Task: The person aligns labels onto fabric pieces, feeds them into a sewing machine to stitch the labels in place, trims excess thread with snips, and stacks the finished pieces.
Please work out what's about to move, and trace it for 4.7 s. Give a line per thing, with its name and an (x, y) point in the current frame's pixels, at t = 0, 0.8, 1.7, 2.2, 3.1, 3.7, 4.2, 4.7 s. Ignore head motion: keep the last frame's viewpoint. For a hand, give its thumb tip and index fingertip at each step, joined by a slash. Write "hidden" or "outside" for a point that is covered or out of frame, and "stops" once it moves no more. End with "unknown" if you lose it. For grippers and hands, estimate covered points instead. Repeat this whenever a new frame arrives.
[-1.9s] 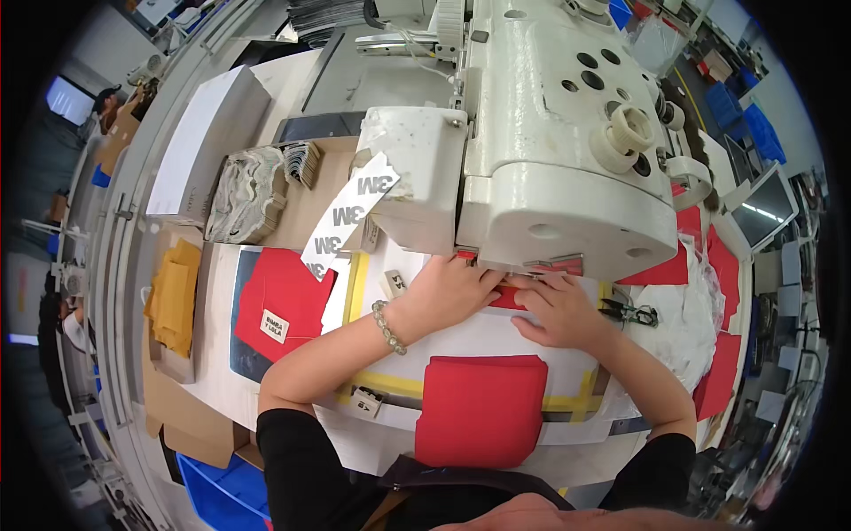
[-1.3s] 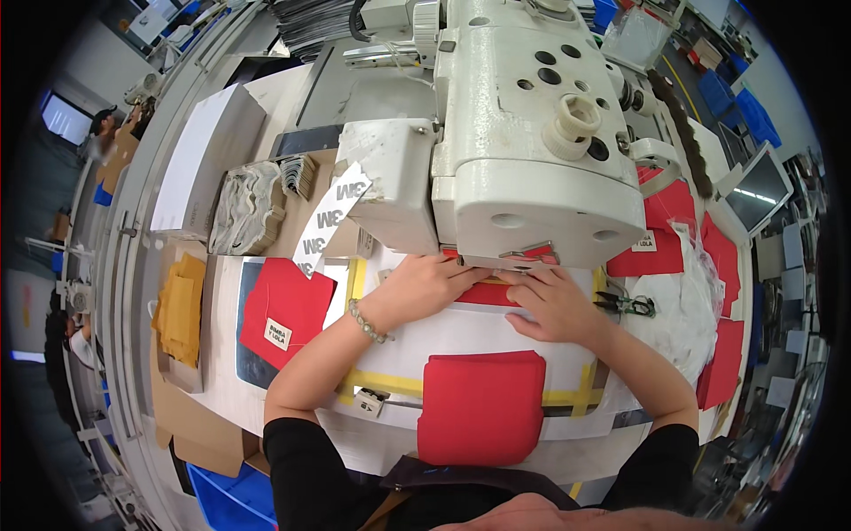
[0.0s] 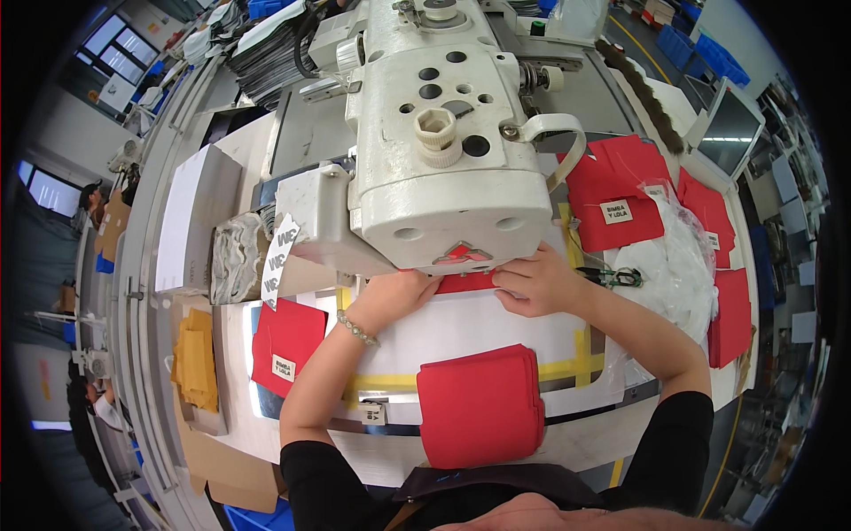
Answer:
red fabric piece with sewn label: (465, 276) (482, 280) (489, 280) (487, 307) (490, 309) (492, 307) (486, 307) (460, 335)
black and green thread snips: (612, 277) (612, 277) (612, 277) (612, 277) (634, 271) (733, 279) (621, 319) (562, 306)
left hand: (425, 288)/(429, 276) (437, 303)/(442, 274) (449, 314)/(455, 298) (445, 362)/(459, 347) (446, 362)/(463, 346) (447, 360)/(464, 344) (436, 366)/(450, 349) (486, 420)/(500, 404)
right hand: (501, 292)/(504, 287) (544, 293)/(540, 290) (552, 293)/(545, 290) (560, 335)/(559, 329) (638, 277)/(640, 237) (722, 268)/(732, 240) (600, 332)/(618, 267) (565, 311)/(549, 286)

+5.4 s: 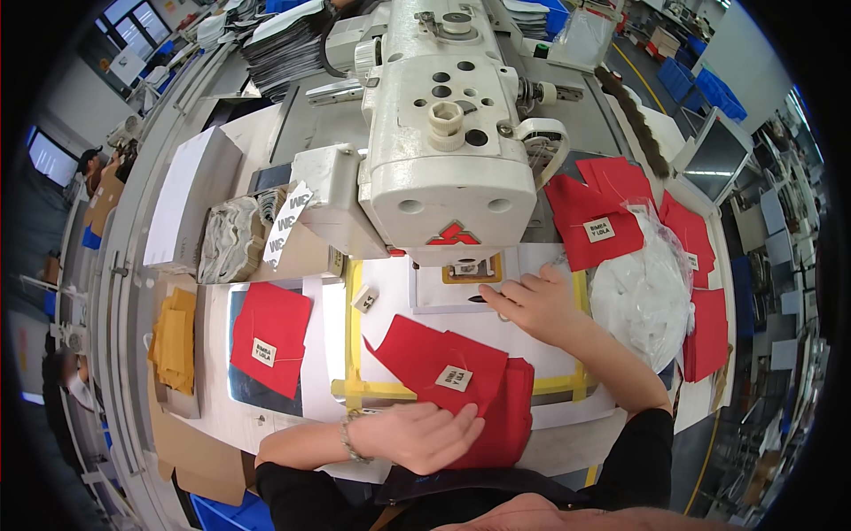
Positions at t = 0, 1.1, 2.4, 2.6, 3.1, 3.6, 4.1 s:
red fabric piece with sewn label: (439, 364) (270, 342) stops
black and green thread snips: (489, 301) (600, 283) (611, 290) stops
left hand: (451, 432)/(474, 417) (301, 354)/(291, 336) (543, 317)/(541, 316) (487, 321)/(487, 319) (463, 328)/(476, 298) (467, 340)/(468, 283) (474, 335)/(464, 268)
right hand: (505, 302)/(489, 289) (602, 294)/(611, 263) (570, 325)/(577, 304) (548, 324)/(546, 305) (503, 340)/(498, 312) (501, 327)/(501, 303) (501, 328)/(501, 304)

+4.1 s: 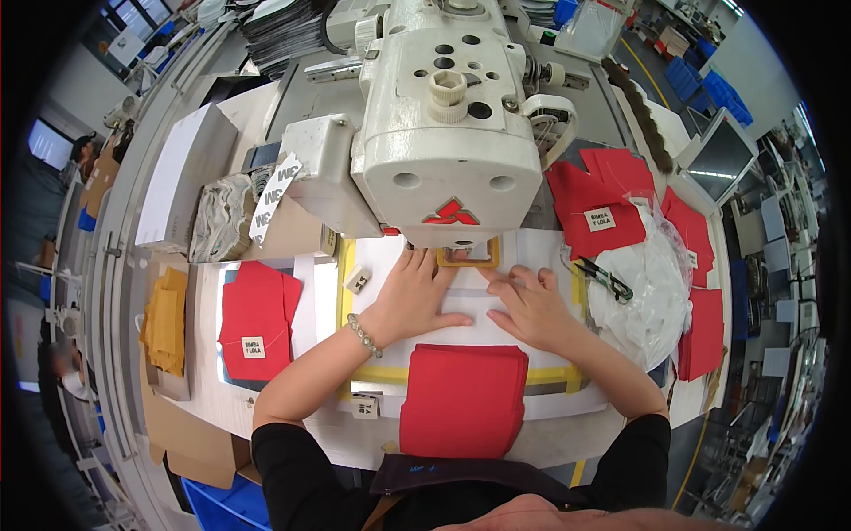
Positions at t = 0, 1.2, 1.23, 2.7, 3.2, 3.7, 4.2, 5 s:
red fabric piece: (461, 401) (463, 400) (464, 401) (548, 276) (493, 264) (469, 262) stops
left hand: (466, 321)/(457, 252) (464, 376)/(470, 371) (464, 378)/(471, 371) (482, 312)/(496, 296) (432, 295)/(444, 279) (419, 290)/(424, 271) (420, 302)/(414, 283) (415, 301)/(411, 293)
right hand: (494, 315)/(494, 290) (535, 377)/(537, 362) (532, 382)/(535, 364) (576, 299)/(595, 249) (524, 261)/(542, 206) (517, 297)/(510, 281) (518, 296)/(513, 279) (533, 294)/(525, 276)

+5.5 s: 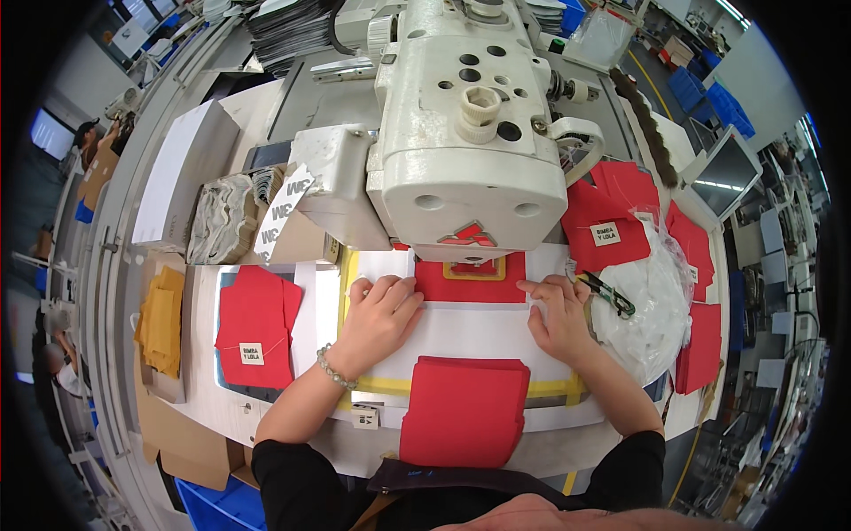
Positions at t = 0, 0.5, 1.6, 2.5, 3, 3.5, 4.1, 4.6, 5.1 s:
cream Bimba y Lola label: (359, 288) (359, 288) (359, 288) (460, 365) (464, 372) (478, 336) (472, 302) (474, 267) (474, 264)
left hand: (416, 311)/(417, 297) (414, 310)/(416, 298) (341, 305)/(337, 280) (462, 348)/(447, 320) (479, 348)/(468, 338) (480, 335)/(475, 312) (455, 297)/(452, 288) (459, 312)/(458, 266) (468, 331)/(463, 273)
right hand: (535, 309)/(528, 285) (535, 310)/(527, 290) (532, 312)/(523, 305) (473, 352)/(485, 338) (474, 359)/(483, 331) (485, 338)/(495, 310) (484, 296)/(483, 291) (479, 253)/(477, 251) (484, 249)/(478, 247)

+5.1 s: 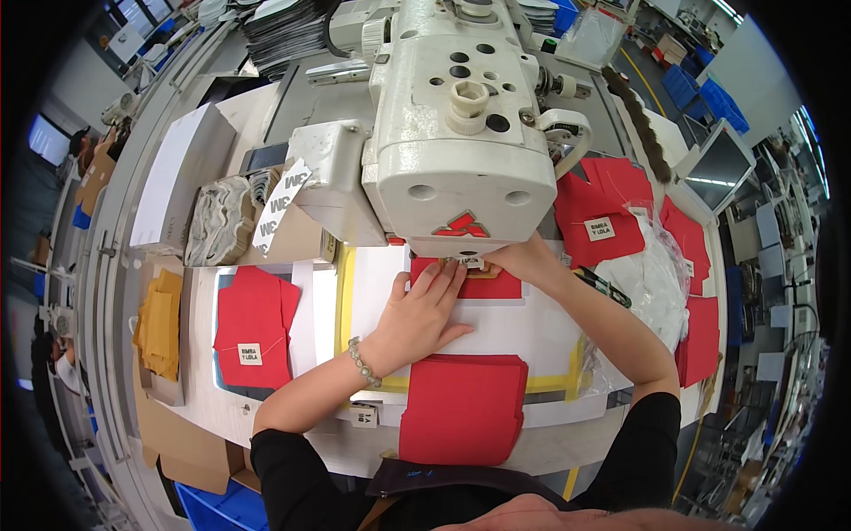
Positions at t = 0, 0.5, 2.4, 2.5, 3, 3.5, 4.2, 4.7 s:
cream Bimba y Lola label: (471, 262) (473, 263) (468, 266) (467, 266) (464, 264) (463, 261) (448, 262) (448, 262)
left hand: (466, 328)/(460, 270) (474, 321)/(465, 262) (477, 322)/(465, 263) (477, 322)/(466, 264) (483, 317)/(478, 261) (474, 320)/(465, 269) (450, 306)/(433, 251) (457, 305)/(437, 249)
right hand: (480, 246)/(475, 245) (491, 257)/(480, 244) (487, 272)/(491, 264) (489, 281)/(491, 267) (494, 295)/(490, 283) (494, 287)/(484, 268) (488, 290)/(466, 266) (494, 292)/(471, 267)

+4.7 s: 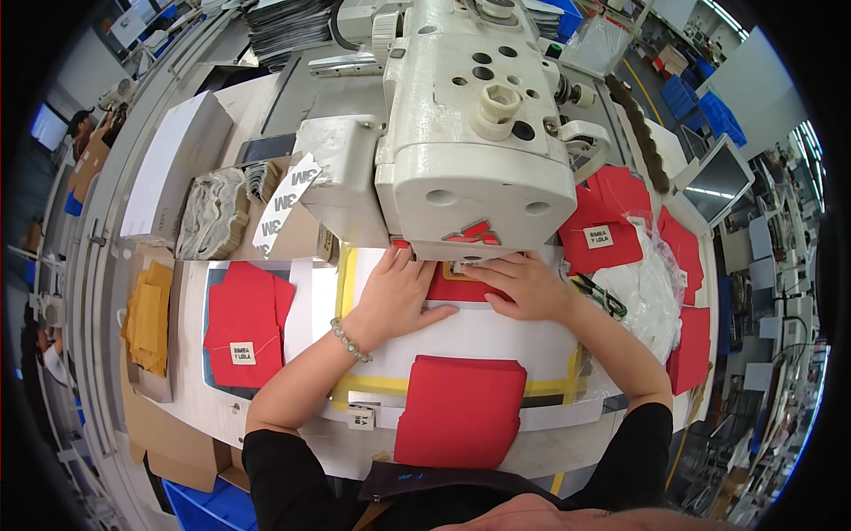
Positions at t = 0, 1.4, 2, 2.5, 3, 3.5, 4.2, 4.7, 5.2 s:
black and green thread snips: (600, 296) (600, 296) (600, 296) (600, 296) (600, 296) (589, 289) (547, 278) (521, 268) (502, 257)
left hand: (453, 308)/(435, 251) (437, 287)/(421, 245) (441, 291)/(413, 258) (438, 316)/(436, 268) (458, 309)/(457, 263) (456, 307)/(449, 259) stops
right hand: (491, 296)/(469, 270) (480, 278)/(457, 253) (494, 289)/(483, 272) (477, 300)/(471, 293) (516, 300)/(511, 293) (595, 307)/(602, 289) (557, 268)/(557, 252) (529, 265)/(516, 269) (490, 253)/(491, 231)

